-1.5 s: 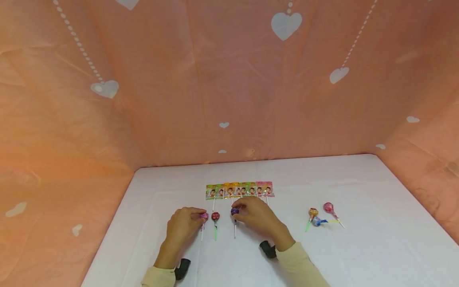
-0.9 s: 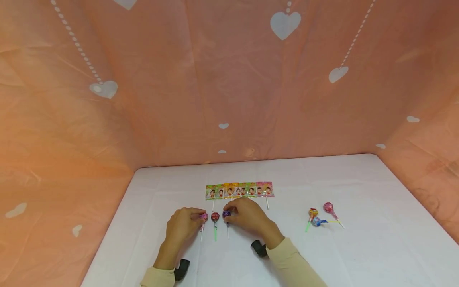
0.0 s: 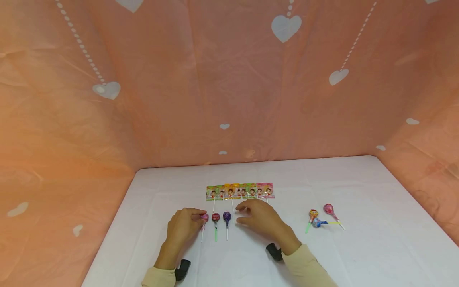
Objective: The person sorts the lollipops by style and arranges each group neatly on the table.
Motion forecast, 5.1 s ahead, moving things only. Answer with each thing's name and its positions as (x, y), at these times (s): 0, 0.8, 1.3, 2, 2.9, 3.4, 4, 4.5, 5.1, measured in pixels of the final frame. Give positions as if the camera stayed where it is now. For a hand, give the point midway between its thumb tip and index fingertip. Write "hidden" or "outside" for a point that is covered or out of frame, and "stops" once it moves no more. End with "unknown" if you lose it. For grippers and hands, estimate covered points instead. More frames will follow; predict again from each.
orange round lollipop with green stick: (313, 216) (313, 216) (313, 216) (311, 214) (310, 214) (311, 209) (296, 208) (271, 207) (246, 212)
right hand: (234, 216) (292, 209) (310, 210) (306, 211) (306, 214) (308, 208) (293, 207) (268, 207) (244, 210)

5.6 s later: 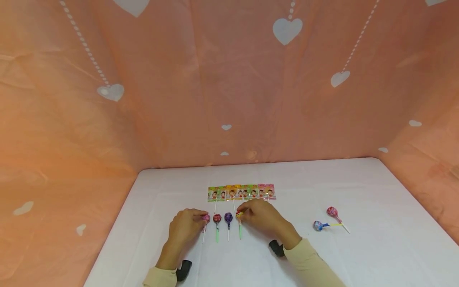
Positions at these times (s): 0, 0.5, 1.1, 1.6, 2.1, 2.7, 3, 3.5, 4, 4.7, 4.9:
blue round lollipop with yellow stick: (319, 226) (319, 226) (319, 226) (319, 226) (319, 226) (319, 229) (319, 231) (319, 224) (320, 221) (319, 216) (310, 215)
right hand: (236, 216) (235, 217) (235, 217) (255, 214) (304, 210) (316, 224) (315, 229) (314, 223) (316, 222) (315, 216) (307, 214)

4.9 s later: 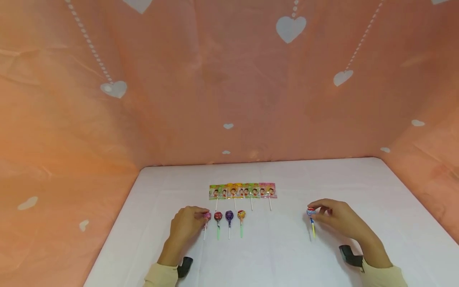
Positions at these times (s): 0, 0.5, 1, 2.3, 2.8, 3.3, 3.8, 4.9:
blue round lollipop with yellow stick: (311, 214) (279, 211) (258, 213) (258, 218) (254, 217) stops
right hand: (308, 213) (277, 210) (254, 214) (252, 216) (248, 215) (249, 214) (288, 205) (331, 212)

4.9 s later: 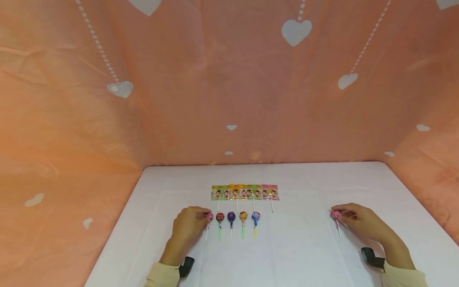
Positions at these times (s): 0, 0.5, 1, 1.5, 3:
pink round lollipop with white stick: (336, 216) (334, 216) (332, 216) (324, 213) (268, 217)
right hand: (333, 216) (331, 217) (327, 216) (319, 212) (264, 217)

